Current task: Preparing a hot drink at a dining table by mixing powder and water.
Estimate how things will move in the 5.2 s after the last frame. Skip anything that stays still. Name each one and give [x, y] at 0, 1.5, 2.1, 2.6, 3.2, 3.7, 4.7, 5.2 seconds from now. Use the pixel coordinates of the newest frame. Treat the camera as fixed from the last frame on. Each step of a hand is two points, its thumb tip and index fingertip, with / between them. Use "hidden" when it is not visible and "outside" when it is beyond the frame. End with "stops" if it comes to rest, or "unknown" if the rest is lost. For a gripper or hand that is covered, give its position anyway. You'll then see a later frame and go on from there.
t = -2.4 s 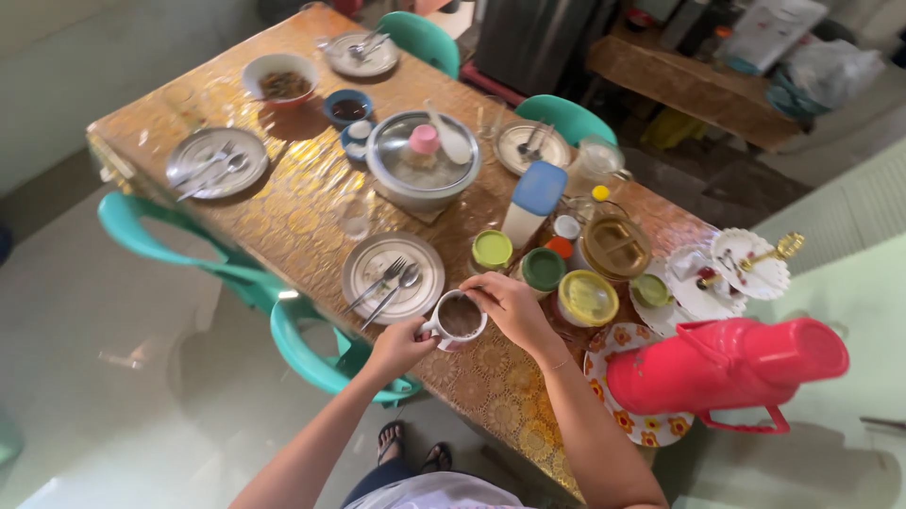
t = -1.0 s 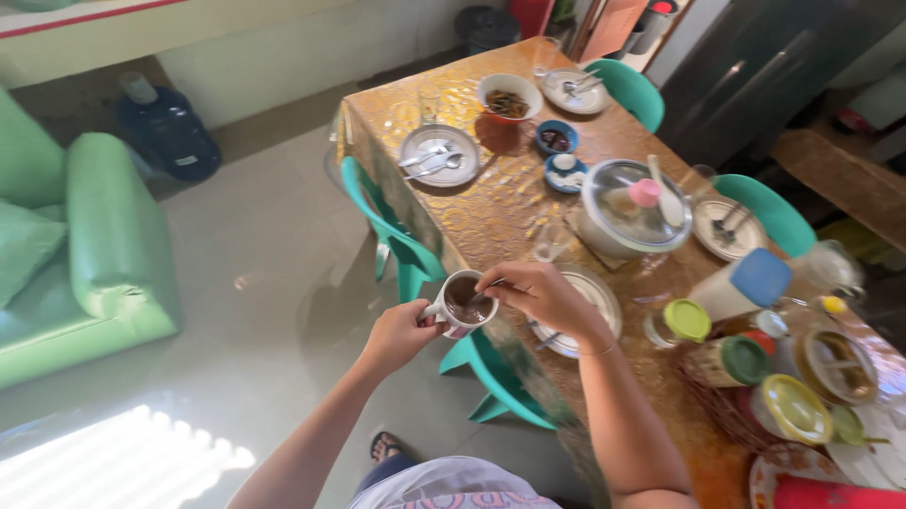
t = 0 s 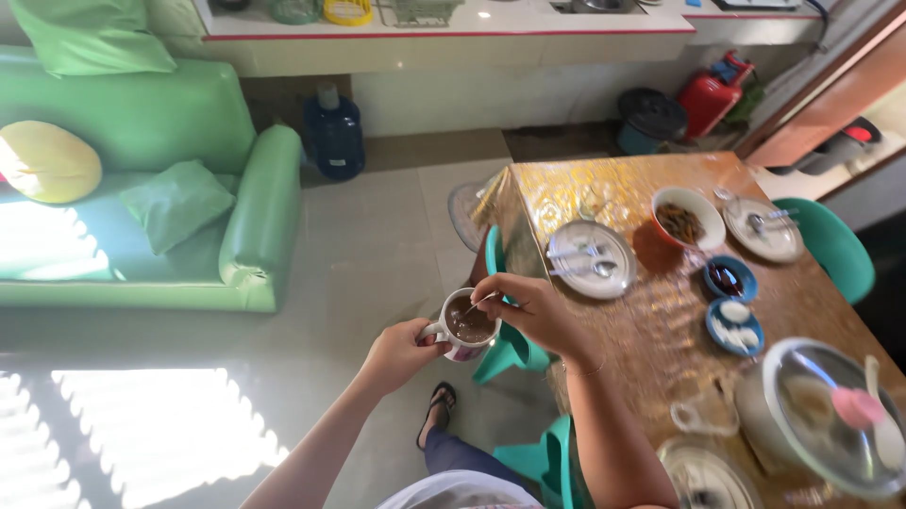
white mug with pink print: [469, 322] [434, 89] [481, 48] [522, 17] outside outside [717, 10] [770, 33]
metal teaspoon: [476, 305] [438, 37] outside outside outside outside outside outside
left hand: [448, 347]/[422, 351] [419, 99]/[404, 103] [467, 56]/[452, 58] [504, 23]/[494, 24] outside outside [698, 6]/[692, 4] [754, 25]/[750, 26]
right hand: [485, 306]/[480, 295] [444, 33]/[444, 29] outside outside outside outside outside outside

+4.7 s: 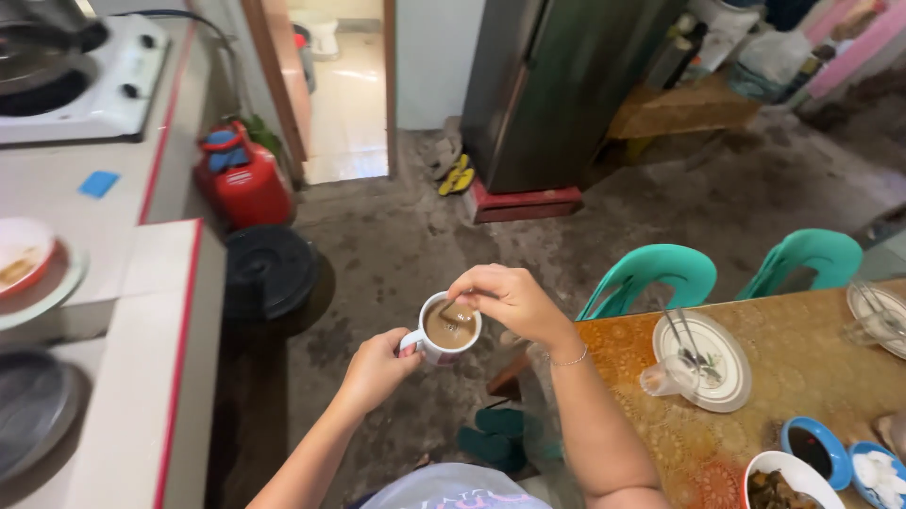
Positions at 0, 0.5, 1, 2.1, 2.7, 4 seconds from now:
white mug with pink print: [449, 327] [500, 167] [520, 67] [686, 38] [833, 130] [857, 284]
metal teaspoon: [447, 305] [501, 196] [542, 135] [680, 116] [795, 217] [812, 336]
left hand: [420, 356]/[401, 361] [461, 257]/[452, 259] [489, 189]/[478, 186] [610, 156]/[601, 148] [715, 230]/[712, 227] [732, 340]/[731, 339]
right hand: [465, 296]/[459, 288] [514, 189]/[512, 184] [553, 133]/[554, 128] [691, 119]/[696, 115] [804, 226]/[810, 229] [817, 341]/[820, 348]

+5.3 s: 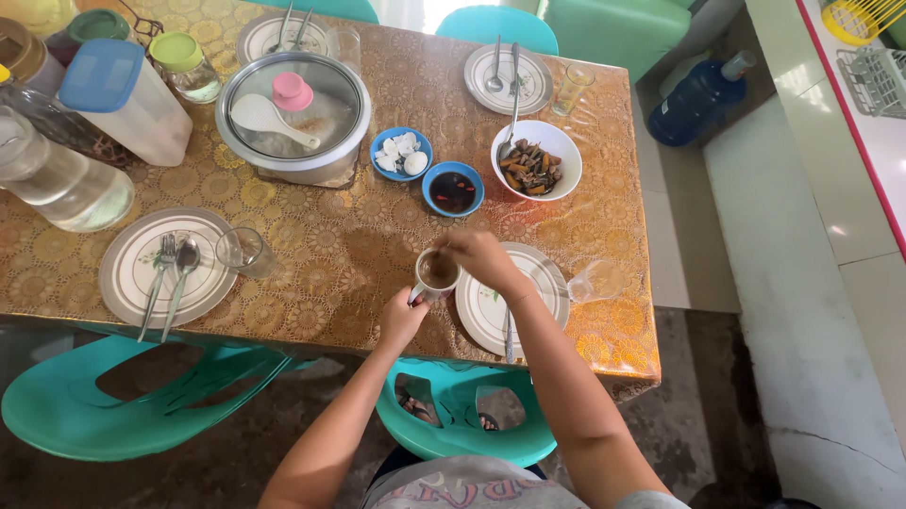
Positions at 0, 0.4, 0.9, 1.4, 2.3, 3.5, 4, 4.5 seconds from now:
white mug with pink print: [436, 273] [437, 272] [433, 273] [396, 309] [396, 309] hidden hidden hidden
left hand: [429, 301]/[416, 305] [429, 300]/[416, 303] [423, 299]/[416, 294] [393, 316]/[384, 301] [347, 502]/[334, 494] outside outside outside
right hand: [446, 244]/[442, 237] [454, 241]/[448, 234] [443, 252]/[436, 244] [429, 261]/[419, 252] [321, 466]/[312, 463] outside outside outside

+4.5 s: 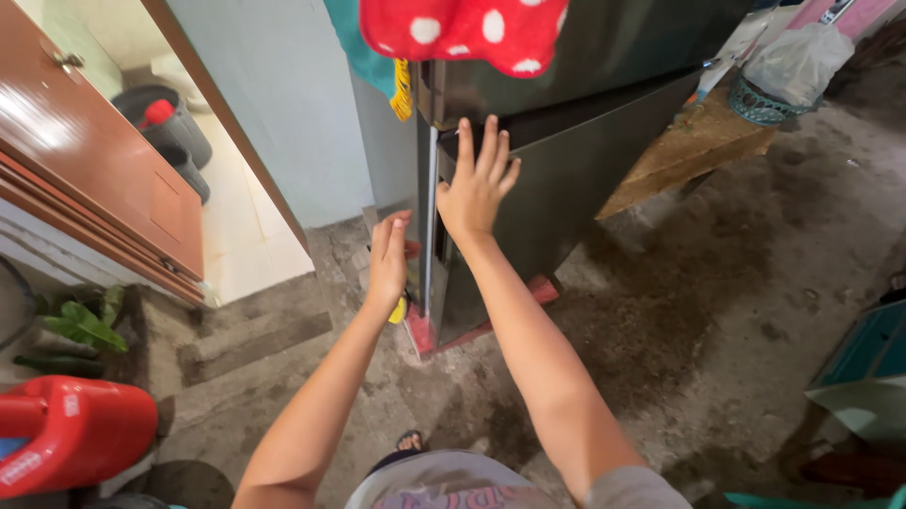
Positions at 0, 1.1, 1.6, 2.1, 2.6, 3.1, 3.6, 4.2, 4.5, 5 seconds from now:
dark lower refrigerator door: [552, 198] [625, 205] [670, 234] [687, 252] [635, 245] [554, 220] [491, 205] [491, 205] hidden hidden
left hand: [396, 222]/[408, 215] [523, 324]/[535, 322] [507, 314]/[524, 306] [496, 323]/[511, 315] [468, 319]/[479, 315] [441, 325]/[453, 326] [515, 343]/[531, 347] [797, 351]/[822, 373] [877, 394]/outside outside
right hand: [447, 185]/[468, 121] [670, 288]/[706, 265] [727, 325]/[775, 308] [744, 360]/[790, 338] [622, 369]/[679, 356] [495, 355]/[513, 320] [587, 398]/[618, 371] outside outside outside

